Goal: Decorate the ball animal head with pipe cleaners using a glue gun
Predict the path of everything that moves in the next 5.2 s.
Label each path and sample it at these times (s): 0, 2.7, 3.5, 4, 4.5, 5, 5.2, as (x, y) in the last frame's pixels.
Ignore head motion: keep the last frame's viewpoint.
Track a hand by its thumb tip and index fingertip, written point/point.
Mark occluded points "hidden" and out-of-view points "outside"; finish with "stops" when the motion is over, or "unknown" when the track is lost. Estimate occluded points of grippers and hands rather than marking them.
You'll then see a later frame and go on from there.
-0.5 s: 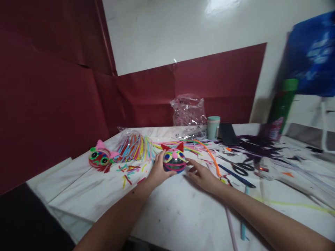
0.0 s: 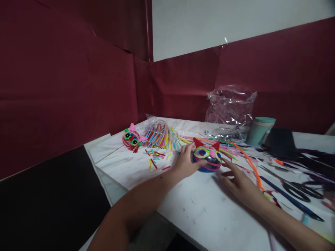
ball animal head with red ears: (207, 158) (210, 152) (215, 149) (207, 156) (206, 153) stops
short yellow pipe cleaner piece: hidden hidden (229, 155) (215, 151) (211, 153) stops
left hand: (205, 162)/(195, 143) (153, 144)/(153, 145) (219, 153)/(221, 142) (208, 162)/(210, 149) (209, 154)/(207, 143) (207, 154)/(206, 146) (207, 155)/(206, 146)
right hand: (221, 176)/(221, 160) (224, 170)/(224, 168) (231, 154)/(231, 161) (219, 153)/(218, 155) (216, 154)/(216, 156) (220, 158)/(219, 159) (218, 160)/(217, 160)

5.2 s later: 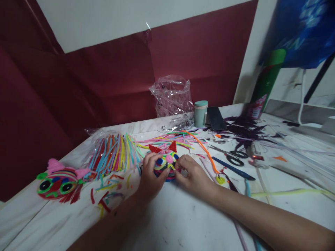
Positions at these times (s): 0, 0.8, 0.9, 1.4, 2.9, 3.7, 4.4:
ball animal head with red ears: (165, 165) (170, 155) stops
short yellow pipe cleaner piece: (171, 166) (170, 176) (171, 178) (171, 173) (171, 170) (172, 171) (174, 161)
left hand: (166, 167)/(163, 157) (167, 176)/(164, 185) (168, 177)/(164, 186) (168, 174)/(166, 182) (167, 174)/(166, 181) (166, 169)/(166, 178) (164, 172)/(164, 177)
right hand: (178, 170)/(177, 173) (176, 172)/(172, 173) (176, 173)/(173, 177) (174, 171)/(176, 175) (173, 172)/(176, 175) (171, 171)/(175, 174) (175, 161)/(177, 166)

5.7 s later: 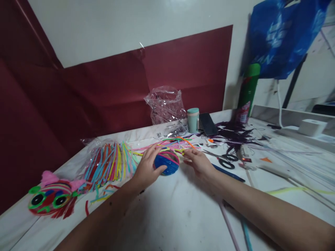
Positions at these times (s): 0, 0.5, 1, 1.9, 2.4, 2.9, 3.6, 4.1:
ball animal head with red ears: (167, 162) (164, 171) (163, 172) stops
short yellow pipe cleaner piece: (180, 153) (171, 164) (166, 173) (165, 173) (164, 174) (167, 175) (166, 175) (169, 178)
left hand: (164, 166)/(161, 150) (168, 180)/(159, 158) (172, 181)/(162, 160) (164, 172)/(161, 161) (154, 170)/(160, 162) (164, 175)/(160, 162) (163, 176)/(159, 162) (168, 184)/(161, 162)
right hand: (182, 149)/(185, 154) (172, 164)/(174, 167) (170, 173)/(172, 177) (169, 171)/(174, 175) (169, 174)/(175, 176) (170, 169)/(176, 172) (173, 177)/(172, 180) (176, 178)/(174, 182)

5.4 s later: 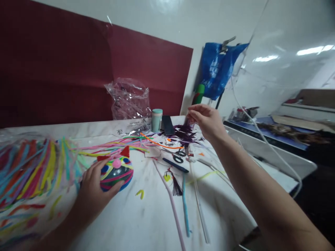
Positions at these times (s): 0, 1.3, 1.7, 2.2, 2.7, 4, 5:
ball animal head with red ears: (115, 174) (117, 174) (117, 175) (116, 176) (118, 181) stops
white hot glue gun: (194, 155) (197, 148) (203, 137) (188, 135) (165, 190) (164, 193) (164, 194)
left hand: (119, 177)/(110, 160) (119, 177)/(110, 160) (118, 178)/(110, 161) (118, 180)/(110, 162) (125, 187)/(115, 165) stops
right hand: (191, 111)/(190, 110) (202, 156)/(200, 153) (198, 142)/(192, 143) (184, 143)/(178, 146) (157, 200)/(158, 205) (157, 200)/(159, 207) (158, 199)/(162, 208)

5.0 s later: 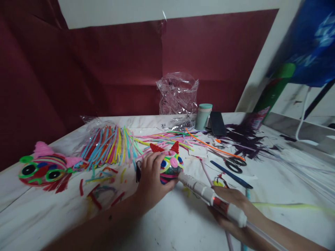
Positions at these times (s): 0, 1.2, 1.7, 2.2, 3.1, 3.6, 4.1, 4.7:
right hand: (211, 201)/(217, 213) (215, 200)/(219, 211) (217, 202)/(225, 215) (216, 200)/(223, 212) (216, 199)/(224, 211) (213, 204)/(219, 213) (213, 203)/(218, 212) (214, 200)/(221, 210)

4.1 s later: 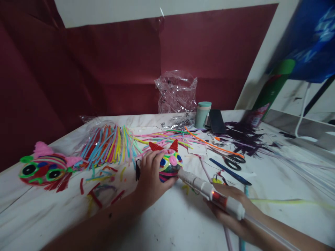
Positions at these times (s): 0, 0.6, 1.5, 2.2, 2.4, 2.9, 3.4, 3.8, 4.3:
short yellow pipe cleaner piece: (186, 188) (186, 188) (186, 188) (186, 188) (186, 188) (184, 186) (186, 188) (185, 180) (176, 167)
white hot glue gun: (211, 192) (213, 190) (226, 182) (266, 158) (267, 163) stops
left hand: (173, 175)/(166, 154) (173, 175)/(165, 153) (171, 171)/(163, 151) (172, 168)/(163, 149) (172, 169)/(163, 150) (170, 171)/(162, 151) (172, 173)/(164, 152) stops
right hand: (211, 200)/(216, 209) (213, 197)/(219, 207) (222, 185)/(227, 193) (279, 166)/(275, 160) (264, 159)/(259, 159) (189, 187)/(186, 186) (189, 189)/(187, 191) (184, 179)/(187, 182) (179, 165)/(178, 170)

